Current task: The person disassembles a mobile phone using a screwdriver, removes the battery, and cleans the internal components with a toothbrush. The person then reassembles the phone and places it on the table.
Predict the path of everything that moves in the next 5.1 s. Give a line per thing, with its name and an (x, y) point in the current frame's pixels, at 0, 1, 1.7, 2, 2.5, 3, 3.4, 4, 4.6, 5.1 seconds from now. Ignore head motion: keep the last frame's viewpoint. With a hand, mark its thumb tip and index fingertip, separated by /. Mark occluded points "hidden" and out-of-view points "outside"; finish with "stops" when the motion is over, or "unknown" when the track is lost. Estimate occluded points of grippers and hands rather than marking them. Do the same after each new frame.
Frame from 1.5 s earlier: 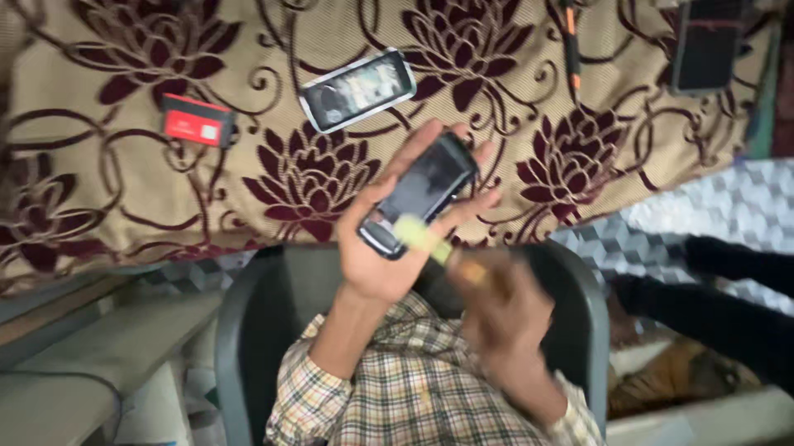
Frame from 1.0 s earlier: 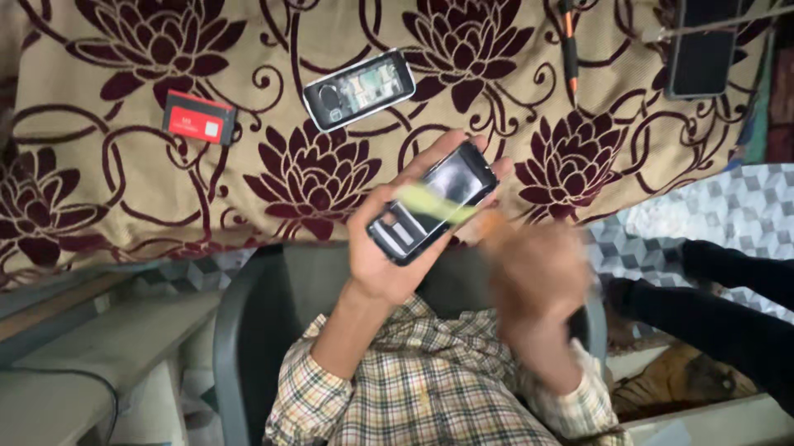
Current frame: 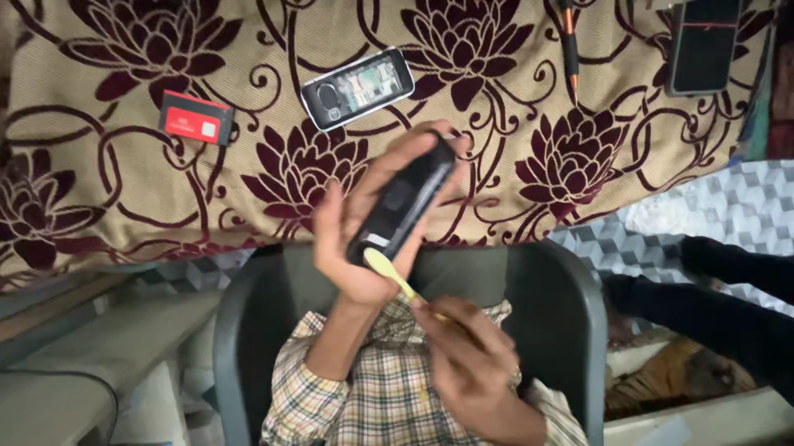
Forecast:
black phone back cover: (402, 201) (451, 227) (403, 240) (402, 247) (402, 219) (396, 197) (410, 219) (363, 201) (202, 38) (224, 64)
yellow-orange toothbrush: (419, 302) (531, 321) (502, 256) (452, 255) (445, 262) (477, 253) (478, 239) (456, 241) (527, 68) (506, 69)
left hand: (343, 175)/(439, 150) (403, 191)/(435, 153) (307, 205)/(420, 228) (326, 221)/(451, 192) (307, 173)/(396, 204) (291, 210)/(353, 189) (324, 205)/(400, 166) (249, 191)/(323, 189) (165, 38)/(157, 29) (358, 129)/(321, 76)
right hand: (441, 338)/(426, 314) (457, 275)/(459, 261) (480, 268)/(491, 241) (454, 273)/(452, 240) (453, 277)/(449, 267) (478, 260)/(481, 253) (475, 259)/(476, 247) (468, 274)/(463, 243) (523, 127)/(538, 87) (583, 64)/(615, 17)

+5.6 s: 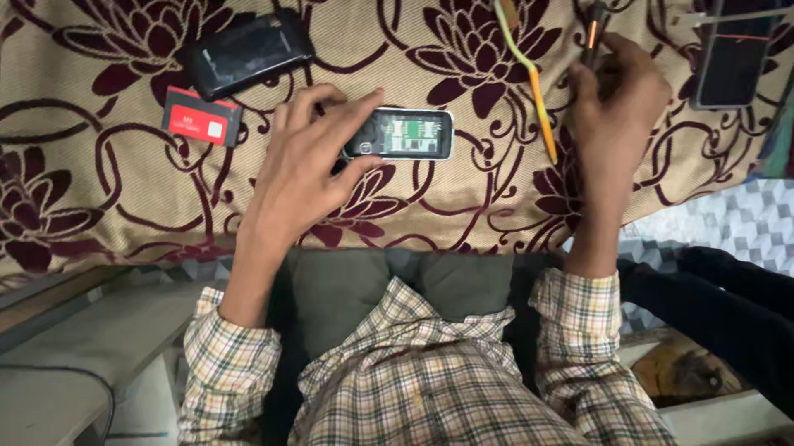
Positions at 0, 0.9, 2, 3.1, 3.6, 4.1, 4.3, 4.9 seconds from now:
opened mobile phone with exposed circuit board: (397, 134) (401, 136) (394, 139) (399, 148) (399, 148) (399, 148) (399, 148) (391, 149)
orange and black screwdriver: (593, 40) (495, 140) (447, 141) (464, 168) (456, 169) (459, 180) (472, 171) (429, 162)
left hand: (386, 168)/(378, 90) (389, 172)/(376, 111) (386, 174)/(379, 113) unknown
right hand: (585, 68)/(601, 41) (501, 156)/(567, 134) (469, 154)/(526, 131) (481, 153)/(515, 125) (482, 155)/(531, 125) (482, 159)/(526, 135) (477, 159)/(524, 137) (462, 161)/(519, 148)

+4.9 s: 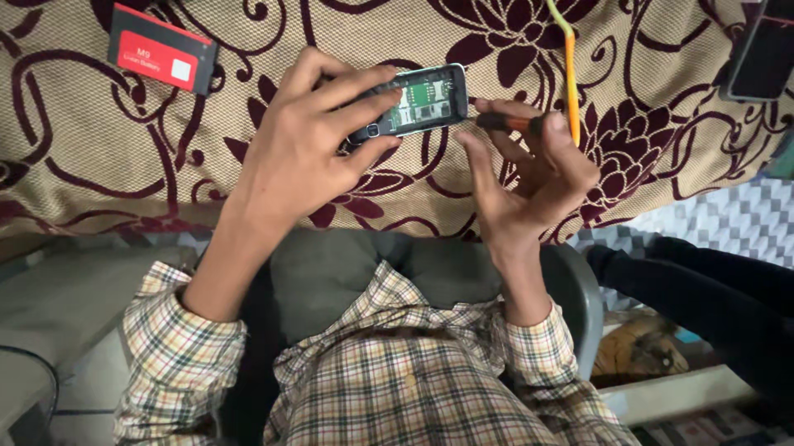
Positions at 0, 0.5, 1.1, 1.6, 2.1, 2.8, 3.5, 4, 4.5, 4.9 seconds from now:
opened mobile phone with exposed circuit board: (407, 105) (412, 102) (412, 102) (413, 97) (417, 95) (412, 98) (414, 98) (419, 95) stops
orange and black screwdriver: (509, 123) (526, 102) (511, 111) (530, 109) (518, 116) (511, 110) (505, 113) (520, 108) (558, 129) (541, 132)
right hand: (482, 127)/(562, 117) (496, 119)/(582, 90) (503, 116)/(555, 89) (524, 116)/(589, 91) (508, 123)/(567, 103) (496, 122)/(560, 95) (496, 128)/(552, 97) (501, 127)/(565, 95) (547, 126)/(628, 120) (530, 135)/(610, 127)

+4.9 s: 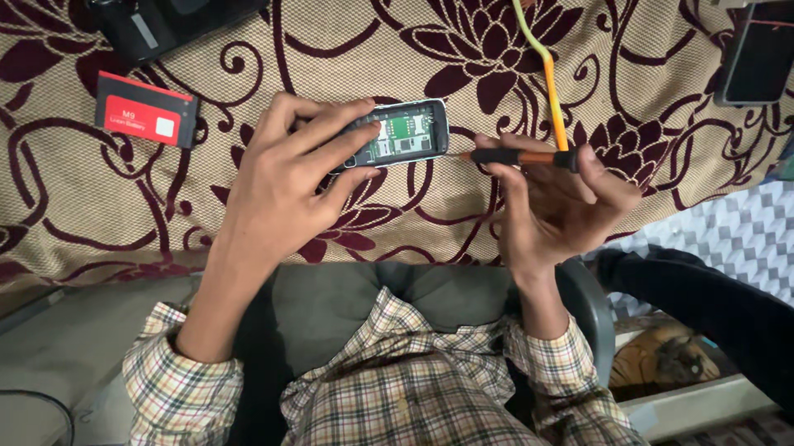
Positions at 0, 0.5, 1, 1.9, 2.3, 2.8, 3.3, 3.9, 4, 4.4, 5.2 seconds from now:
orange and black screwdriver: (515, 157) (492, 152) (493, 153) (485, 146) (464, 150) (463, 141) (470, 135) (480, 133) (479, 136) (477, 131) (487, 135)
right hand: (506, 160)/(578, 152) (484, 164)/(541, 145) (467, 149)/(539, 147) (471, 153)/(519, 132) (444, 165)/(490, 143) (447, 154)/(496, 125) (458, 144)/(498, 111) (469, 147)/(516, 109) (467, 145)/(518, 119) (463, 140)/(518, 106) (470, 144)/(527, 110)

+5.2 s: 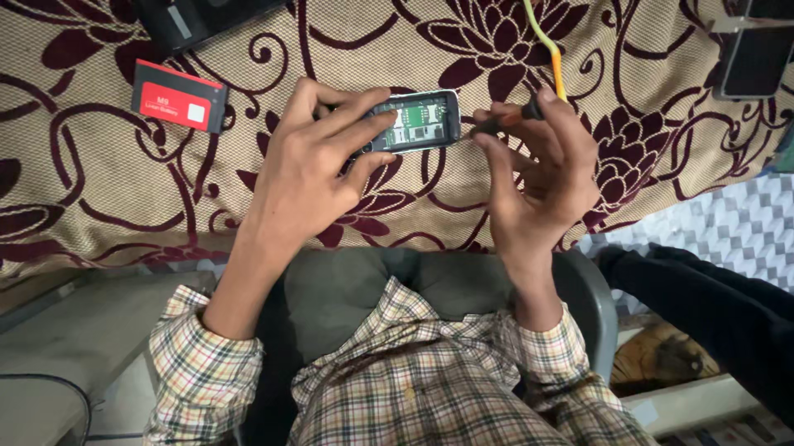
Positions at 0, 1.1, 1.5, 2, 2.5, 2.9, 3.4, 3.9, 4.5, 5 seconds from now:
opened mobile phone with exposed circuit board: (403, 121) (399, 124) (404, 129) (403, 134) (402, 120) (400, 126) (393, 129) (376, 107) (385, 109) (385, 108)
orange and black screwdriver: (504, 120) (519, 125) (527, 120) (529, 118) (540, 133) (529, 112) (532, 66) (511, 82) (477, 148) (459, 148)
left hand: (383, 159)/(388, 113) (390, 163)/(389, 114) (437, 187)/(422, 125) (387, 132)/(389, 124) (229, 58)/outside (402, 164)/(381, 90) (395, 161)/(384, 100) (430, 166)/(424, 114) (406, 177)/(419, 140) (404, 176)/(420, 140)
right hand: (486, 131)/(544, 94) (504, 128)/(583, 101) (507, 128)/(607, 96) (510, 124)/(607, 88) (530, 141)/(619, 108) (514, 126)/(597, 72) (509, 81)/(615, 42) (480, 102)/(572, 64) (455, 161)/(529, 126) (437, 161)/(491, 121)

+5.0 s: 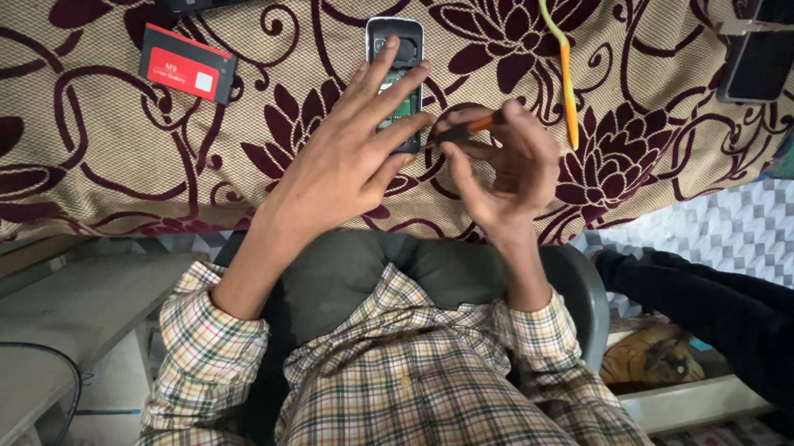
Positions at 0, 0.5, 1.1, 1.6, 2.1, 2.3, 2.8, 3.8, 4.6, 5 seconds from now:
opened mobile phone with exposed circuit board: (395, 85) (396, 83) (395, 88) (399, 86) (399, 84) (399, 87) (404, 84) (393, 73) (421, 85) (429, 80)
orange and black screwdriver: (469, 128) (477, 164) (450, 145) (467, 145) (457, 135) (456, 143) (478, 146) (471, 130) (404, 123) (382, 122)
left hand: (409, 157)/(428, 120) (407, 157)/(427, 120) (410, 160)/(426, 122) (412, 160)/(430, 125) (412, 159)/(429, 123) (409, 161)/(431, 123) (412, 157)/(433, 122) (397, 147)/(428, 110) (379, 151)/(399, 71) (379, 151)/(401, 74)
right hand: (445, 142)/(504, 99) (442, 163)/(529, 162) (441, 167)/(489, 126) (465, 150)/(505, 123) (447, 152)/(492, 112) (437, 158)/(487, 136) (441, 167)/(519, 150) (463, 148)/(521, 125) (391, 139)/(436, 106) (382, 145)/(395, 106)

